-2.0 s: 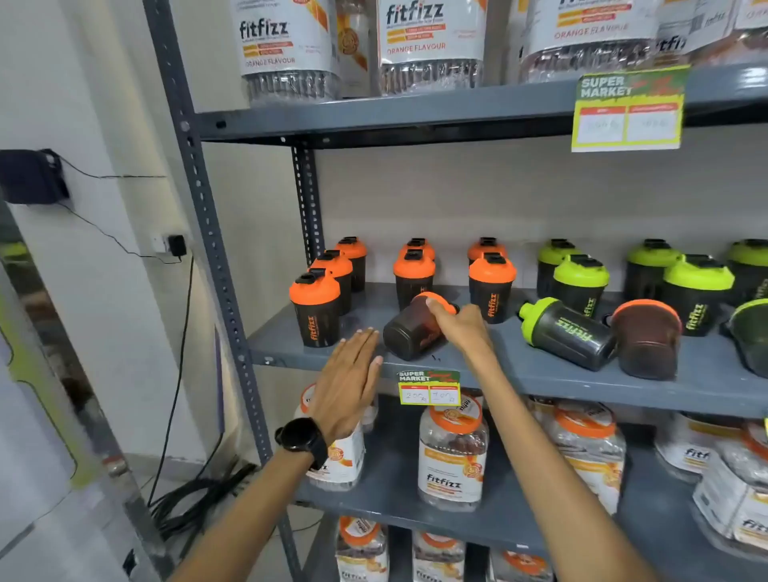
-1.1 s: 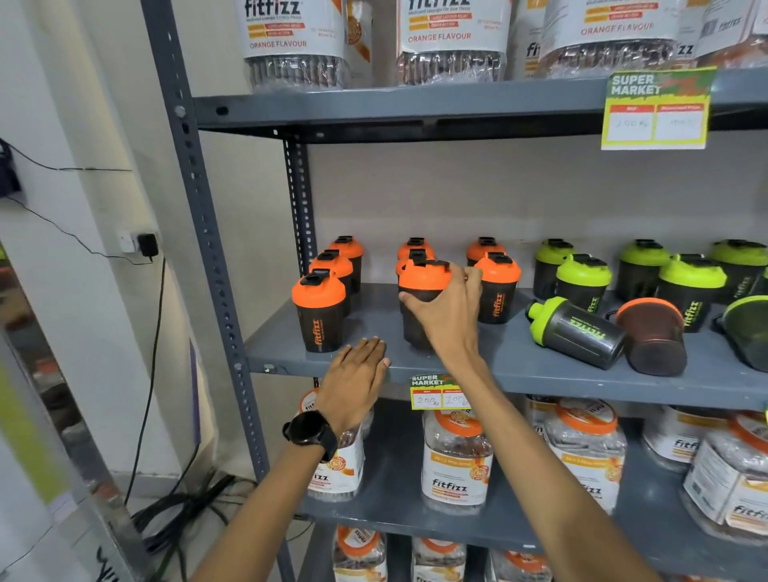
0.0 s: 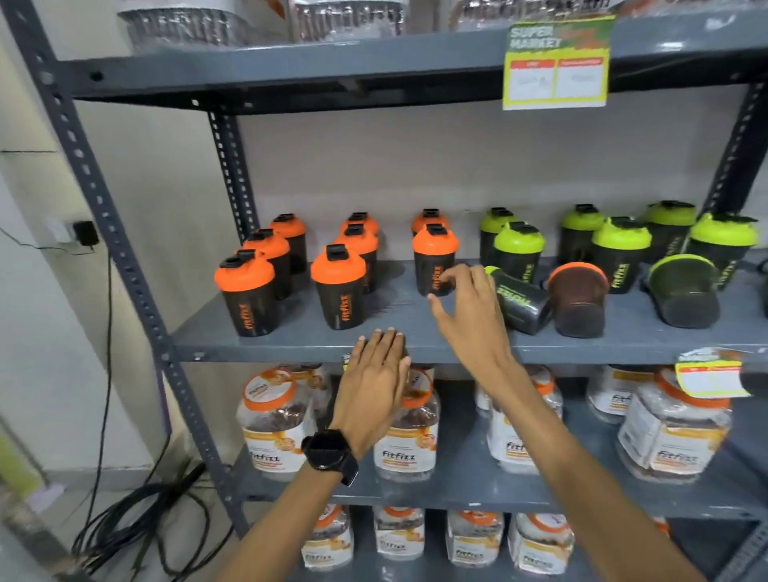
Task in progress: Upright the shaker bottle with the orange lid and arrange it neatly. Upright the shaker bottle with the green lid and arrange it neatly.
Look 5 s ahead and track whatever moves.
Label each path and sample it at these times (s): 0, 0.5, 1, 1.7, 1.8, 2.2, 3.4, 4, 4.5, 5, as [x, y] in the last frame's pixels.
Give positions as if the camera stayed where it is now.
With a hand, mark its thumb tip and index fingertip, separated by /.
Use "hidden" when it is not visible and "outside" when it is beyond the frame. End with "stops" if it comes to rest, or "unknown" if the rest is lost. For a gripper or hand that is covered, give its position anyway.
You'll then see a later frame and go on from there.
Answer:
green-lidded shaker bottle: [520, 301] [485, 301] [503, 289] [522, 281] stops
brownish shaker bottle with orange lid: [577, 299] [577, 299] [577, 299] [577, 299] [577, 299] [573, 298] [450, 292] [444, 287] stops
green-lidded shaker bottle: [684, 290] [684, 290] [684, 290] [684, 290] [684, 290] [684, 290] [684, 290] [684, 290] [684, 290] [659, 294]
left hand: [404, 359]/[399, 335] [465, 332]/[451, 325] [467, 332]/[453, 319] [466, 334]/[454, 318] [466, 335]/[453, 319] [467, 333]/[454, 317] [409, 339]/[397, 322] [418, 349]/[410, 331] [584, 361]/[565, 335] [657, 328]/[612, 318]
right hand: [435, 300]/[446, 285] [467, 312]/[485, 263] [478, 285]/[505, 247] [521, 262]/[560, 240] [566, 248]/[588, 242] [578, 252]/[591, 279] [430, 293]/[474, 257] [443, 298]/[486, 262] [667, 295]/[680, 284] [690, 253]/[700, 273]

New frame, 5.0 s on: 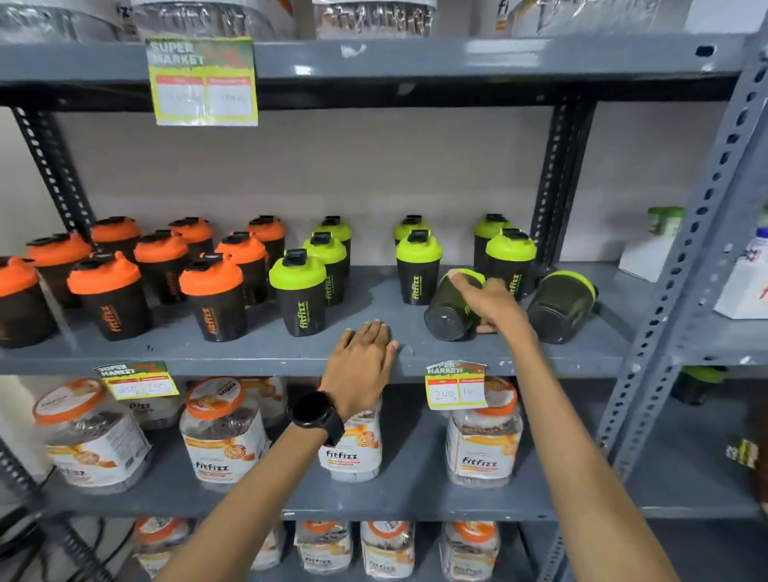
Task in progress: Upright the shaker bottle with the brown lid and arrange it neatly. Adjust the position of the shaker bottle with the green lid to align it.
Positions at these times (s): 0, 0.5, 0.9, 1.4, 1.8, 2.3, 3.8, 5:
green-lidded shaker bottle: [454, 306] [457, 304] [423, 293] [421, 291] [424, 295] [424, 295] [424, 295] [429, 288]
green-lidded shaker bottle: [560, 306] [560, 306] [560, 306] [560, 306] [547, 307] [548, 307] [531, 293] [531, 288]
left hand: [393, 343]/[386, 330] [391, 343]/[384, 325] [390, 343]/[382, 327] [393, 344]/[384, 327] [397, 343]/[391, 338] [406, 343]/[395, 339] [455, 314]/[385, 299] [454, 311]/[406, 297]
right hand: [449, 269]/[483, 287] [442, 293]/[484, 281] [398, 308]/[446, 268] [394, 309]/[448, 270] [545, 280]/[582, 276] [560, 279]/[572, 295] [517, 315]/[583, 292] [501, 313]/[558, 296]

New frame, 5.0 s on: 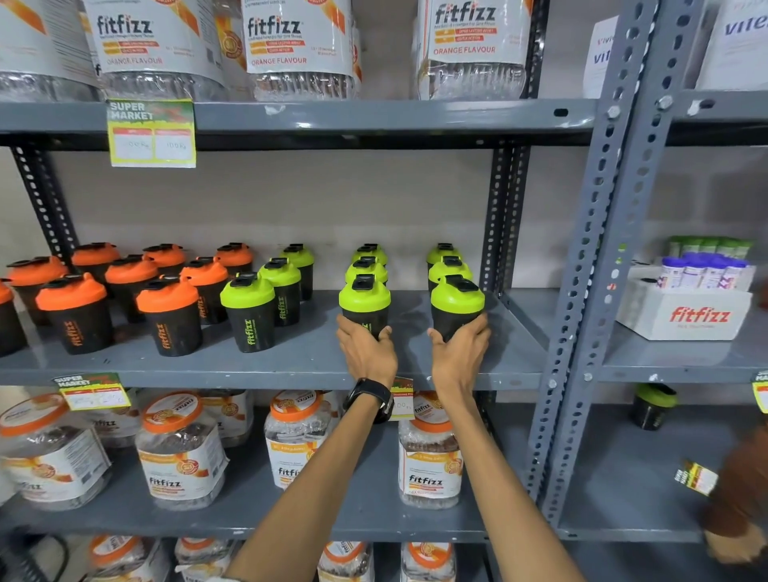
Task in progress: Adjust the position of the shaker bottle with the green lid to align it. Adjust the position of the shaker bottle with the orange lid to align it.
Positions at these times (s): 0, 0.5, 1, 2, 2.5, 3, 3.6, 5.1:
orange-lidded shaker bottle: [8, 319] [8, 319] [8, 319] [8, 319] [8, 319] [8, 319] [8, 319] [31, 310]
left hand: [387, 329]/[345, 315] [388, 329]/[343, 316] [352, 363]/[315, 338] [191, 329]/[144, 311] [190, 335]/[156, 316] [186, 337]/[153, 317] [112, 367]/[63, 342] [3, 336]/outside
right hand: [429, 331]/[481, 316] [427, 331]/[480, 318] [448, 360]/[465, 346] [220, 329]/[276, 309] [231, 335]/[271, 320] [227, 339]/[270, 322] [194, 379]/[222, 356] [44, 338]/[94, 319]

